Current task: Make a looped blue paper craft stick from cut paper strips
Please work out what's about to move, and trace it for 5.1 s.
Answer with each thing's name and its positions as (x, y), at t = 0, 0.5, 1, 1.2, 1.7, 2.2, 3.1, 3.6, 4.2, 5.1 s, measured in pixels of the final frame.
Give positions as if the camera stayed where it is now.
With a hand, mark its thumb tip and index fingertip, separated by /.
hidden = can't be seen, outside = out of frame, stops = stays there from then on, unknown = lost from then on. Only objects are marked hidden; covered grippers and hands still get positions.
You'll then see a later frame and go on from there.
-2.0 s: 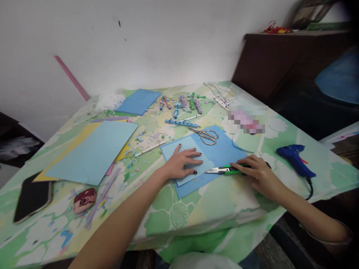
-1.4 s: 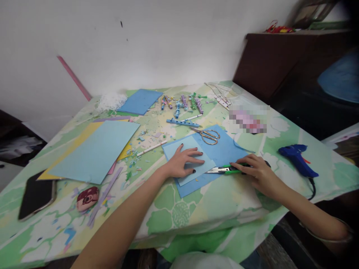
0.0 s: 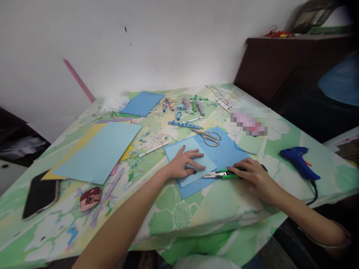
green utility knife: (232, 174) (231, 173) (231, 173) (234, 171) (227, 176) (226, 176) (222, 178) (220, 179) (217, 181) (214, 186)
left hand: (195, 173)/(205, 170) (190, 177)/(200, 175) unknown
right hand: (246, 175)/(227, 169) (247, 176)/(225, 169) (247, 176)/(225, 168) (249, 174)/(229, 165) (240, 177)/(221, 170) (237, 176)/(220, 171) (241, 181)/(217, 172) (238, 182)/(214, 173) (235, 184)/(211, 176) (230, 188)/(208, 181)

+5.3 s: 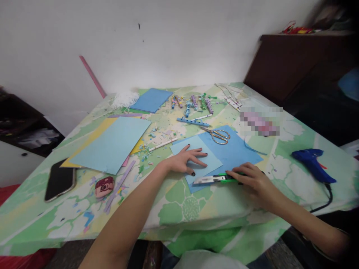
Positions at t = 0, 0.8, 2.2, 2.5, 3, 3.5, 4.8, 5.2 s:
green utility knife: (229, 178) (254, 151) stops
light blue paper strip: hidden (199, 151) (201, 135) (203, 141) (201, 137) (200, 138) (202, 140) (204, 138)
left hand: (196, 176)/(207, 168) (198, 163)/(199, 156) (209, 148)/(203, 135) (206, 145)/(201, 136) (205, 145)/(200, 135) (205, 145)/(199, 134) (205, 147)/(200, 135) (206, 146)/(194, 132)
right hand: (248, 183)/(226, 173) (206, 157)/(201, 148) (207, 147)/(207, 145) (207, 145)/(209, 147) (208, 144)/(210, 146) (208, 143)/(209, 147) (207, 145)/(211, 148) (210, 142)/(215, 142)

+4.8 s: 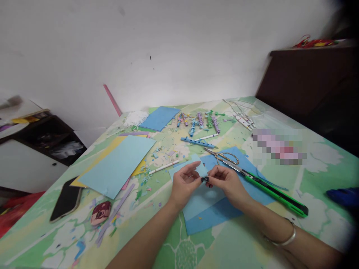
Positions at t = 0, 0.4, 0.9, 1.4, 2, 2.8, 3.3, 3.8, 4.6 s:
green utility knife: (266, 190) (266, 190) (266, 190) (266, 190) (266, 190) (270, 183) (274, 182) stops
gold-handled scissors: (222, 157) (222, 157) (222, 157) (222, 157) (222, 157) (222, 157) (222, 160) (227, 169) (212, 185)
light blue paper strip: (201, 170) (203, 167) (202, 168) (202, 166) (201, 168) (187, 158) (191, 165) (195, 165) (199, 165)
left hand: (205, 179)/(200, 163) (206, 178)/(194, 159) (205, 179)/(197, 164) (204, 182)/(199, 169) (208, 179)/(202, 181) (198, 170)/(196, 169) (203, 178)/(194, 177) (197, 169)/(190, 168) (196, 169)/(196, 170)
right hand: (206, 178)/(212, 180) (209, 174)/(216, 173) (207, 178)/(212, 173) (208, 181)/(213, 175) (207, 181)/(213, 175) (255, 170)/(256, 167) (224, 164)/(227, 164) (220, 172)/(221, 164) (203, 191)/(213, 194)

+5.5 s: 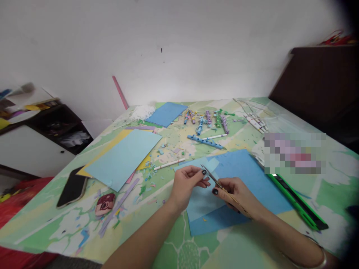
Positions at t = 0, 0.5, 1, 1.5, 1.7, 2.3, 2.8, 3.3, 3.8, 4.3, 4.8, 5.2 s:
gold-handled scissors: (223, 191) (223, 190) (222, 190) (223, 187) (229, 182) (230, 183) (233, 183) (234, 186) (225, 188) stops
light blue paper strip: (208, 167) (208, 167) (208, 167) (203, 169) (204, 170) (206, 180) (215, 183) (215, 181) (208, 171) stops
left hand: (206, 171)/(206, 173) (207, 172)/(206, 174) (207, 172)/(205, 174) (207, 171)/(204, 172) (207, 173)/(204, 170) (211, 182)/(207, 186) (220, 189)/(214, 174) (217, 182)/(214, 180) (210, 176)/(207, 172) (211, 177)/(207, 173) (209, 175)/(207, 174) (208, 174)/(207, 174)
right hand: (211, 192)/(219, 198) (211, 192)/(217, 197) (210, 191)/(222, 198) (211, 188)/(225, 195) (215, 180)/(226, 188) (214, 181)/(218, 187) (220, 187)/(221, 187) (220, 185)/(225, 189) (214, 187)/(225, 192) stops

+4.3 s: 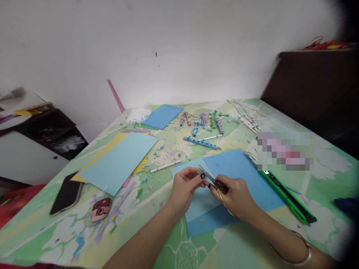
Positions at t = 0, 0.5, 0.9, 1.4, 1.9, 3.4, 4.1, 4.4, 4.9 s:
gold-handled scissors: (217, 187) (217, 185) (217, 185) (218, 185) (222, 179) (215, 183) stops
left hand: (206, 177)/(202, 173) (204, 175)/(202, 174) (203, 174)/(202, 174) (202, 176)/(200, 175) (200, 172)/(200, 172) (204, 175)/(200, 171) stops

